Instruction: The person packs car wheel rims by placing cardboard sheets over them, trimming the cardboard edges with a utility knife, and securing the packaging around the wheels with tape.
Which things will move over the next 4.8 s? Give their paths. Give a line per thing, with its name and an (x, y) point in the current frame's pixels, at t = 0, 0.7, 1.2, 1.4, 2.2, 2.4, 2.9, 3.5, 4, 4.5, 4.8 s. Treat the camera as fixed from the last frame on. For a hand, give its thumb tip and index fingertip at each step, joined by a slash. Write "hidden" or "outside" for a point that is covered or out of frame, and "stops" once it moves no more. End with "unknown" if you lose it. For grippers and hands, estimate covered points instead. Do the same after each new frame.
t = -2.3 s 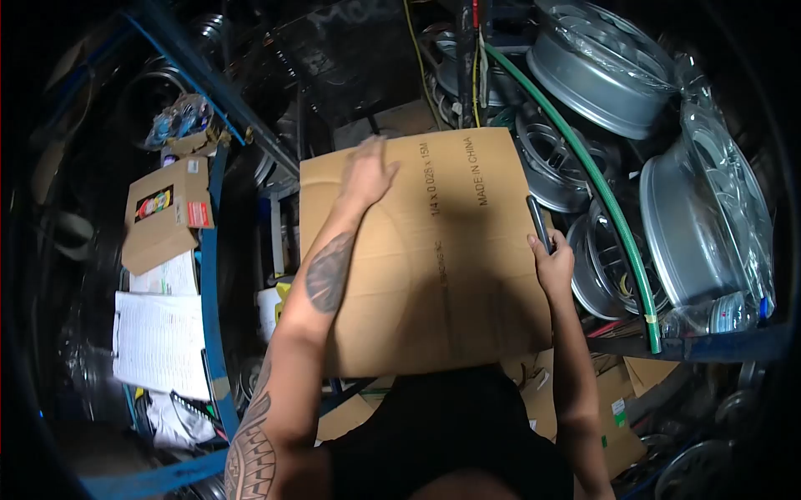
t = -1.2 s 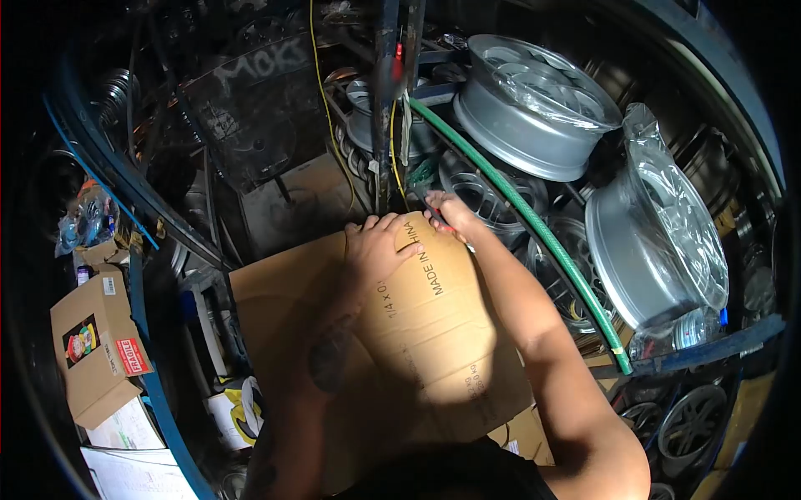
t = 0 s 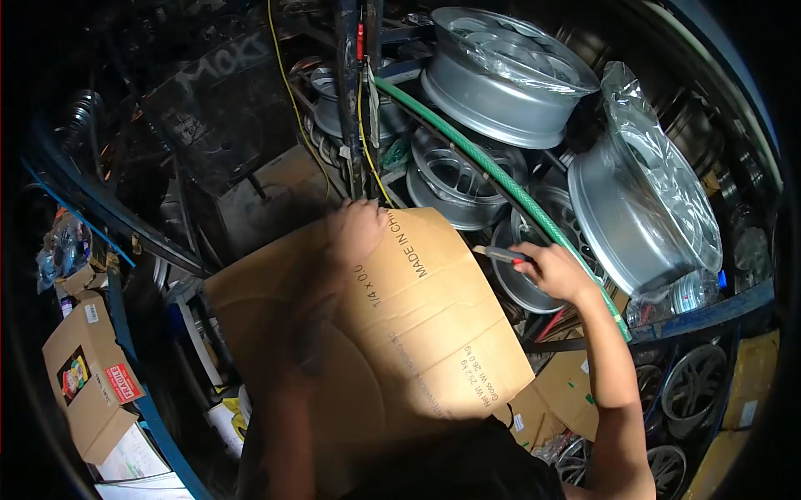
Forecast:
brown cardboard sheet printed MADE IN CHINA: (369, 331) (364, 325) (364, 338) (349, 343) (328, 356) (330, 359) (315, 382) (326, 365) (315, 366) (321, 362) (342, 366)
utility knife with red tip: (506, 256) (428, 216) (448, 226) (407, 200) (247, 239) (249, 239) (219, 306) (259, 210) (220, 271) (253, 236) (247, 245)
left hand: (385, 214)/(375, 209) (386, 201)/(380, 191) (394, 203)/(388, 205) (392, 225)/(378, 215) (269, 336)/(211, 331) (267, 342)/(220, 327) (248, 342)/(205, 326) (241, 328)/(236, 326) (224, 320)/(216, 322) (229, 325)/(203, 315) (252, 336)/(244, 327)
right hand: (518, 264)/(513, 247) (430, 217)/(425, 197) (442, 202)/(448, 205) (409, 194)/(414, 197) (244, 240)/(259, 243) (241, 238)/(256, 241) (224, 302)/(221, 303) (268, 217)/(274, 214) (227, 279)/(243, 267) (246, 236)/(261, 243) (244, 242)/(256, 254)

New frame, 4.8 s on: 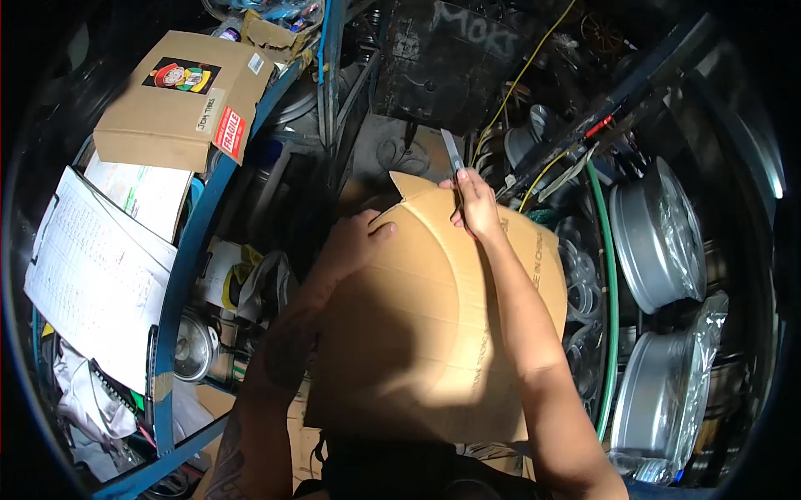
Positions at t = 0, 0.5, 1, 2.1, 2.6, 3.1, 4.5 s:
brown cardboard sheet printed MADE IN CHINA: (432, 319) (478, 292) (494, 224) (471, 280) (453, 256) (434, 242) (468, 250)
utility knife with red tip: (457, 172) (420, 197) (449, 195) (521, 238) (543, 209) (535, 209) (554, 227)
left hand: (396, 230)/(384, 218) (420, 301)/(393, 297) (379, 200)/(380, 218) (421, 185)/(380, 173) (378, 196)/(334, 194) (361, 193)/(349, 175) (462, 174)/(471, 147)
right hand: (462, 169)/(451, 183) (418, 175)/(412, 195) (466, 169)/(444, 188) (535, 227)/(510, 237) (548, 200)/(535, 208) (537, 194)/(537, 199) (555, 228)/(551, 234)

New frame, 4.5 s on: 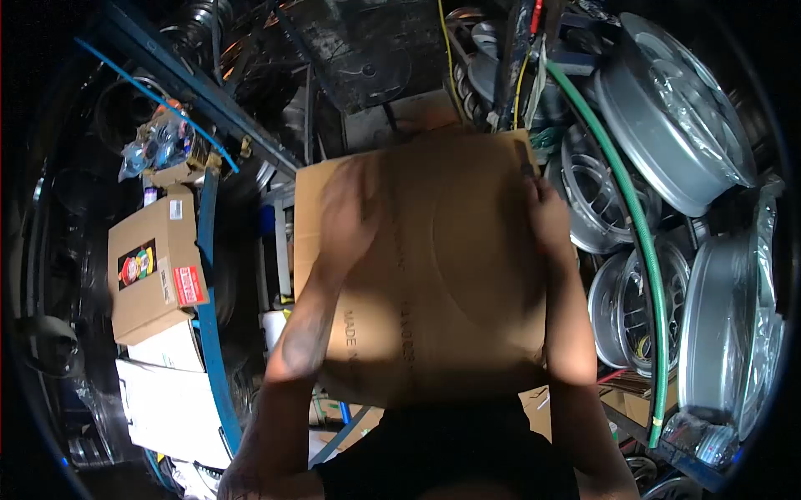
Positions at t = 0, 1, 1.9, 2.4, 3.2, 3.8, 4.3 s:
brown cardboard sheet printed MADE IN CHINA: (422, 269) (425, 253) (410, 251) (423, 265) (424, 251) stops
utility knife with red tip: (528, 177) (525, 153) (461, 131) (587, 222) (522, 164) (520, 199) (525, 188)
left hand: (372, 199)/(362, 167) (478, 168)/(456, 137) (468, 169)/(416, 109) (474, 151)/(465, 153) (480, 138)/(476, 133) (477, 131)/(475, 129) (477, 132)/(475, 129)
right hand: (527, 180)/(531, 184) (518, 119)/(508, 126) (474, 134)/(468, 125) (579, 213)/(586, 221) (514, 144)/(525, 153) (508, 156)/(508, 170) (505, 156)/(501, 169)

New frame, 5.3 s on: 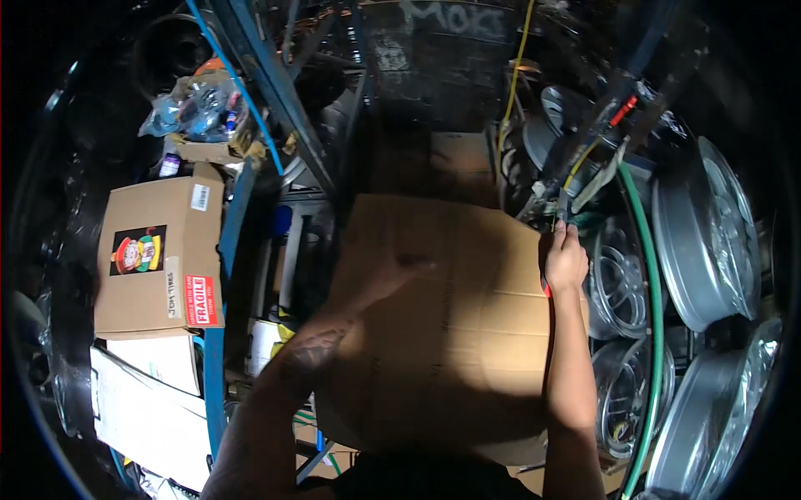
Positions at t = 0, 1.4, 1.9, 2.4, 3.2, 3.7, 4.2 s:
brown cardboard sheet printed MADE IN CHINA: (438, 325) (468, 337) (469, 330) (461, 327) (507, 296) (460, 325) (448, 322)
utility knife with red tip: (558, 231) (362, 229) (421, 198) (384, 218) (448, 248) (367, 307) (183, 435)
left hand: (435, 262)/(407, 212) (366, 267)/(346, 232) (372, 244)/(365, 235) (357, 240)/(350, 227) (388, 265)/(388, 258) (311, 465)/(303, 455) outside
right hand: (557, 223)/(558, 232) (386, 212)/(362, 222) (426, 200)/(435, 207) (382, 219)/(395, 207) (439, 264)/(439, 231) (380, 326)/(348, 304) (189, 436)/(172, 445)

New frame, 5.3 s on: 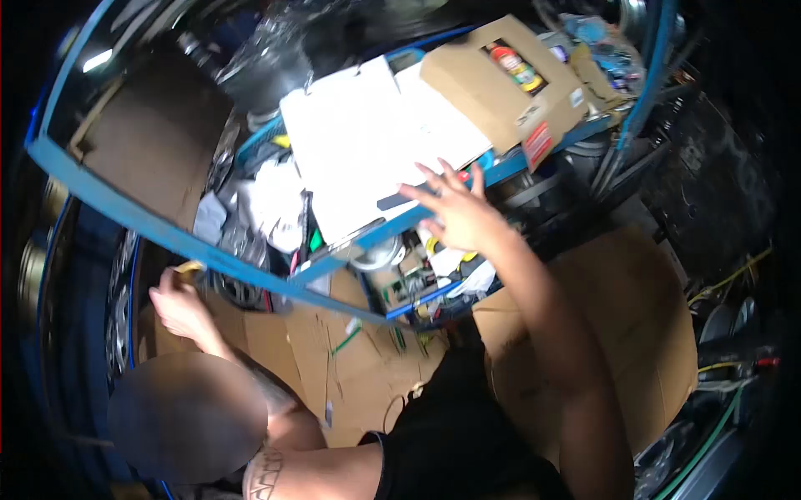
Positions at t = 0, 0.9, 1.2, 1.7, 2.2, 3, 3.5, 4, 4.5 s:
brown cardboard sheet printed MADE IN CHINA: (588, 344) (588, 344) (588, 344) (588, 344) (584, 356) (584, 363) (587, 379) (588, 380) (585, 372)
roll of brown packing tape: (185, 271) (573, 355) (642, 405) (669, 407) (679, 413) (646, 461) (611, 484) (545, 493) (511, 487)
left hand: (187, 268)/(182, 270) (576, 307)/(577, 301) (677, 295)/(672, 298) (683, 394)/(683, 381) (690, 307)/(686, 302) (676, 383)/(688, 368) (651, 436)/(665, 434) (614, 469)/(617, 472) (583, 489)/(588, 479)
right hand: (427, 224)/(404, 188) (579, 358)/(583, 325) (659, 396)/(657, 386) (656, 426)/(671, 419) (688, 408)/(688, 394) (660, 458)/(666, 435) (618, 483)/(636, 462) (552, 495)/(576, 475) (515, 494)/(526, 488)

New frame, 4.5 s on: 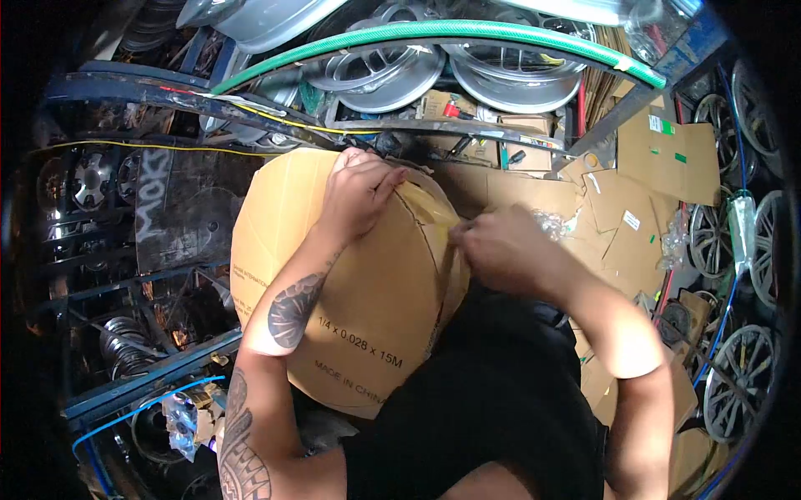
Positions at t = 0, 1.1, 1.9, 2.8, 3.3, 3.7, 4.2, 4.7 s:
brown cardboard sheet printed MADE IN CHINA: (350, 281) (346, 280) (336, 282) (336, 282) (325, 306) (332, 286) (330, 284) (314, 281)
roll of brown packing tape: (482, 269) (506, 285) (474, 361) (347, 420) (230, 289) (228, 283) (221, 249) (320, 133)
left hand: (403, 173)/(392, 179) (454, 235)/(449, 230) (464, 352)/(446, 332) (350, 421)/(345, 415) (332, 392)/(315, 397) (241, 314)/(243, 323) (236, 281)/(242, 294) (248, 300)/(237, 300)
right hand: (484, 253)/(470, 241) (513, 264)/(472, 240) (451, 362)/(420, 357) (335, 416)/(324, 416) (228, 299)/(233, 309) (223, 287)/(225, 300) (214, 241)/(214, 263) (299, 142)/(286, 154)

